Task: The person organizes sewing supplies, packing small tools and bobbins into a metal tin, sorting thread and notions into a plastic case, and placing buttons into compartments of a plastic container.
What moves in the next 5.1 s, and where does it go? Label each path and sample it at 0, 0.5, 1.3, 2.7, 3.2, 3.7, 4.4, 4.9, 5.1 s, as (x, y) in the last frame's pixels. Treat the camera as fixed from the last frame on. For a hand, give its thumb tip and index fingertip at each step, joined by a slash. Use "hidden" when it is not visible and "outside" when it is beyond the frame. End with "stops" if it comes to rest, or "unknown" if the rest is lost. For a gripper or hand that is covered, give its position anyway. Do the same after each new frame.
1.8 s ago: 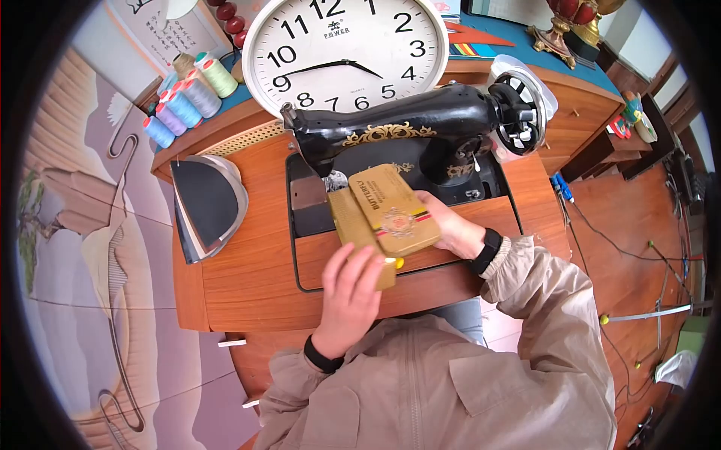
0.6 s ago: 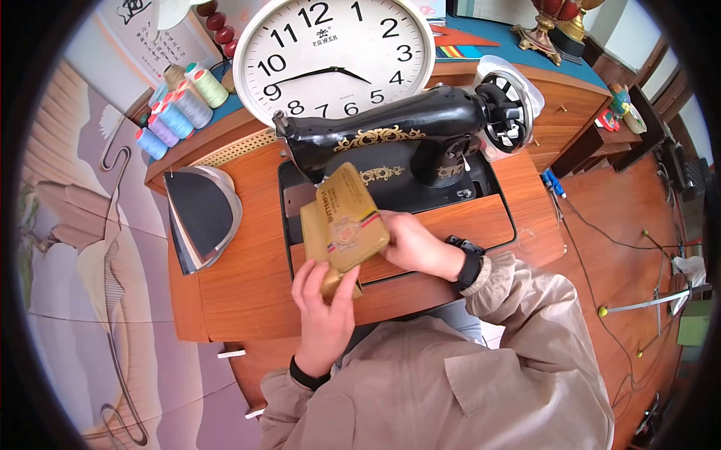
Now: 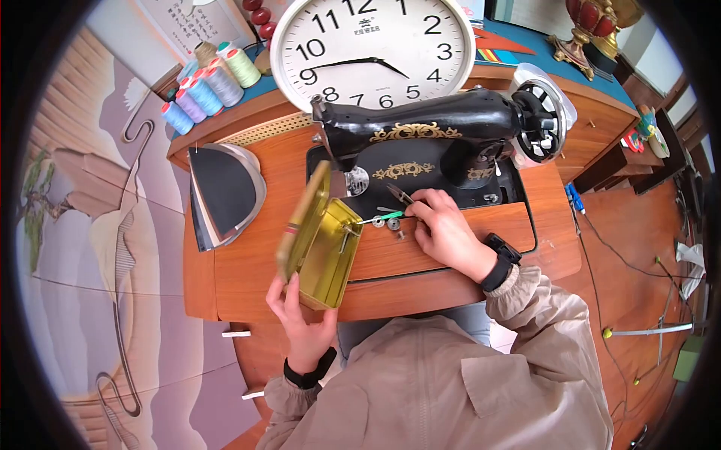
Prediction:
gold metal tin: (322, 242) (318, 249) (321, 251) (310, 258) (300, 258) (282, 262) (297, 262) stops
left hand: (332, 299)/(295, 273) (335, 310)/(327, 293) (336, 311)/(330, 295) (317, 320)/(316, 305) (316, 319)/(297, 303) (296, 313)/(252, 281) (306, 317)/(264, 280) (310, 317)/(269, 280) (310, 317)/(270, 280)
right hand: (422, 228)/(410, 216) (341, 273)/(332, 254) (355, 247)/(344, 240) (346, 257)/(334, 248) (357, 269)/(352, 263) (390, 254)/(382, 238) unknown

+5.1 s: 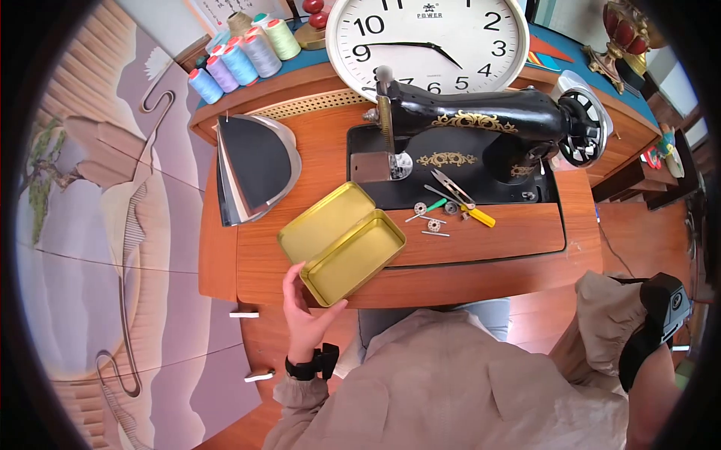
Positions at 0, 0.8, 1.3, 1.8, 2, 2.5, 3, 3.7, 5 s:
metal thread snips: (453, 188) (453, 188) (453, 188) (453, 188) (453, 188) (453, 188) (453, 188) (459, 191) (424, 249)
yellow-handled screwdriver: (474, 213) (474, 213) (474, 213) (473, 218) (475, 223) (504, 253) (429, 286) (307, 254) (342, 262)
left hand: (346, 302)/(304, 261) (342, 302)/(301, 261) (337, 306)/(306, 261) (326, 287)/(292, 244) (356, 280)/(330, 241) (414, 277)/(408, 251) (400, 287)/(409, 268) (316, 255)/(316, 244) (425, 267)/(415, 234)

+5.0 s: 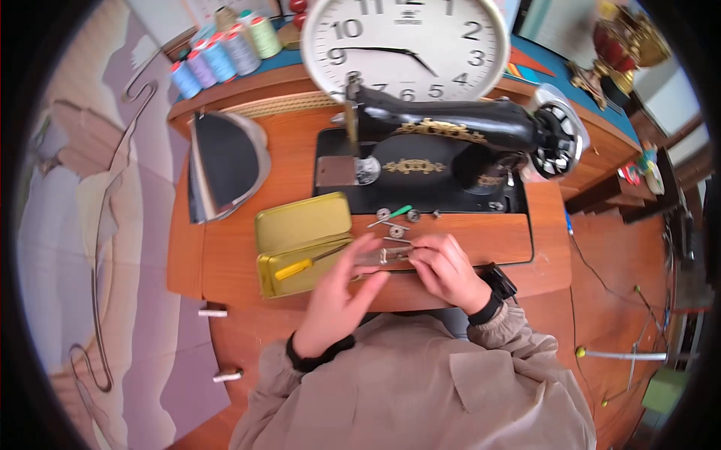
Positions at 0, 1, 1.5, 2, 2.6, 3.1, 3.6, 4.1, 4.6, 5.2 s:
metal thread snips: (385, 255) (338, 276) (313, 281) stops
green seam ripper: (398, 213) (398, 213) (398, 213) (398, 213) (398, 213) (398, 213) (398, 213) (398, 223) (397, 234) (350, 272)
silver bobbin: (397, 232) (397, 232) (397, 232) (397, 232) (394, 230) (392, 228) (350, 262) (350, 262) (350, 262) hidden
dark metal bobbin case: (412, 215) (416, 225) hidden hidden (352, 263) hidden hidden hidden hidden hidden
left hand: (383, 273)/(374, 241) (340, 292)/(328, 282) (378, 292)/(371, 269) (339, 279)/(333, 274) (358, 290)/(345, 259) (361, 290)/(352, 261) (355, 293)/(341, 255) (359, 292)/(351, 268) (360, 293)/(353, 273) (349, 285)/(343, 266)
right hand: (414, 264)/(414, 253) (420, 235)/(421, 229) (383, 293)/(376, 282) (442, 244)/(434, 218) (387, 259)/(372, 239) (407, 248)/(397, 232) (379, 269)/(356, 244) (405, 238)/(393, 218) (404, 239)/(398, 231) (364, 274)/(355, 256)

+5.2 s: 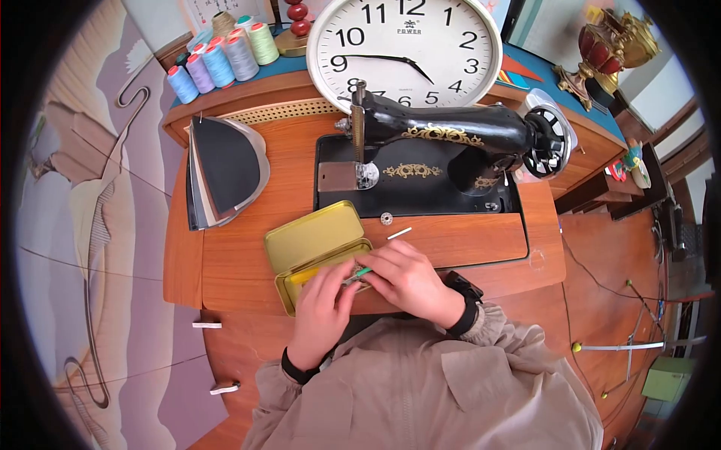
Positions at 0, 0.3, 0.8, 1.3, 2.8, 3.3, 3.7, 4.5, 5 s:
gold metal tin: (319, 253) (319, 253) (319, 253) (319, 253) (325, 262) (344, 274) (341, 273) (307, 153) (299, 131)
left hand: (358, 286)/(351, 268) (335, 279)/(334, 275) (361, 287)/(350, 274) (363, 292)/(352, 267) (260, 262)/(242, 239) (335, 310)/(329, 271) (329, 307)/(335, 272) (307, 192)/(311, 157) (303, 174)/(303, 127)
right hand: (372, 274)/(363, 257) (411, 251)/(395, 232) (413, 244)/(407, 234) (412, 244)/(413, 239) (368, 244)/(386, 185) (367, 295)/(355, 260) (367, 292)/(350, 258) (402, 278)/(405, 236) (441, 271)/(447, 240)

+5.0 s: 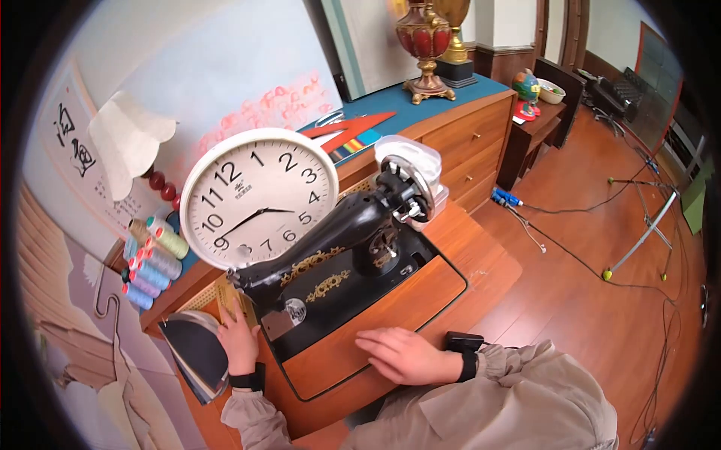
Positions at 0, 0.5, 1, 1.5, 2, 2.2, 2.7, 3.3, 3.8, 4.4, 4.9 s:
clear plastic case with handle: (408, 157) (408, 161) (452, 151) (368, 365) (356, 372) (358, 371) (356, 375) (356, 376) (350, 367) (345, 360) (349, 359)
left hand: (254, 331)/(232, 298) (273, 354)/(244, 330) (298, 395)/(275, 378) (365, 392)/(311, 350) (361, 394)/(321, 366) (360, 393)/(323, 365) (363, 394)/(324, 369) (364, 394)/(329, 366) (358, 388)/(327, 362) (345, 377)/(322, 358) (352, 379)/(323, 359)
right hand: (374, 361)/(359, 339) (427, 187)/(426, 148) (451, 174)/(474, 142) (394, 389)/(369, 359) (372, 391)/(346, 366) (372, 391)/(345, 366) (364, 395)/(338, 375) (357, 397)/(325, 366) (358, 388)/(330, 362) (352, 374)/(331, 348) (344, 368)/(332, 345)

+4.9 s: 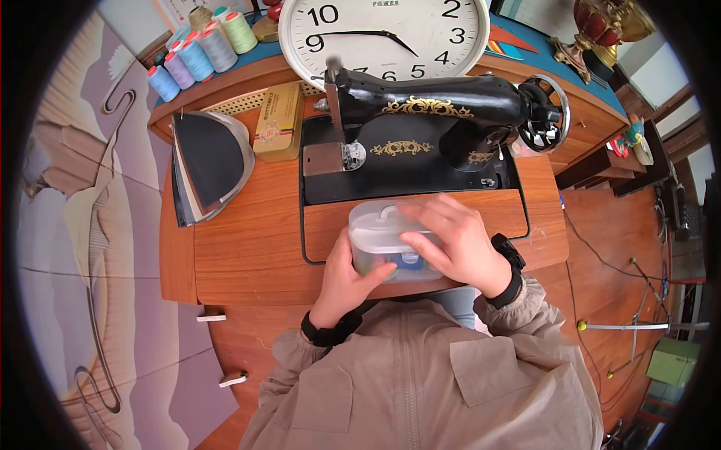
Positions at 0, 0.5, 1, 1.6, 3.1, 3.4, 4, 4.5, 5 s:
clear plastic case with handle: (399, 238) (411, 251) (417, 244) (413, 239) (399, 231) (398, 231) (402, 232) (396, 233) (398, 219)
white divided tray: hidden hidden (417, 247) (411, 250) (506, 206) stops
white thread spool: hidden hidden hidden hidden hidden (377, 243) (375, 246) (404, 228) (429, 220)
left hand: (393, 263)/(368, 223) (401, 277)/(383, 227) (403, 277)/(385, 226) (404, 280)/(385, 224) (393, 265)/(363, 221) (385, 263)/(359, 221) (391, 266)/(366, 221) (400, 266)/(367, 218) (394, 260)/(362, 212)
right hand: (405, 245)/(405, 210) (412, 279)/(404, 234) (438, 207)/(437, 187) (434, 254)/(432, 244) (402, 261)/(392, 232) (391, 289)/(381, 270) (381, 272)/(384, 241) (422, 244)/(409, 224) (494, 225)/(497, 221)

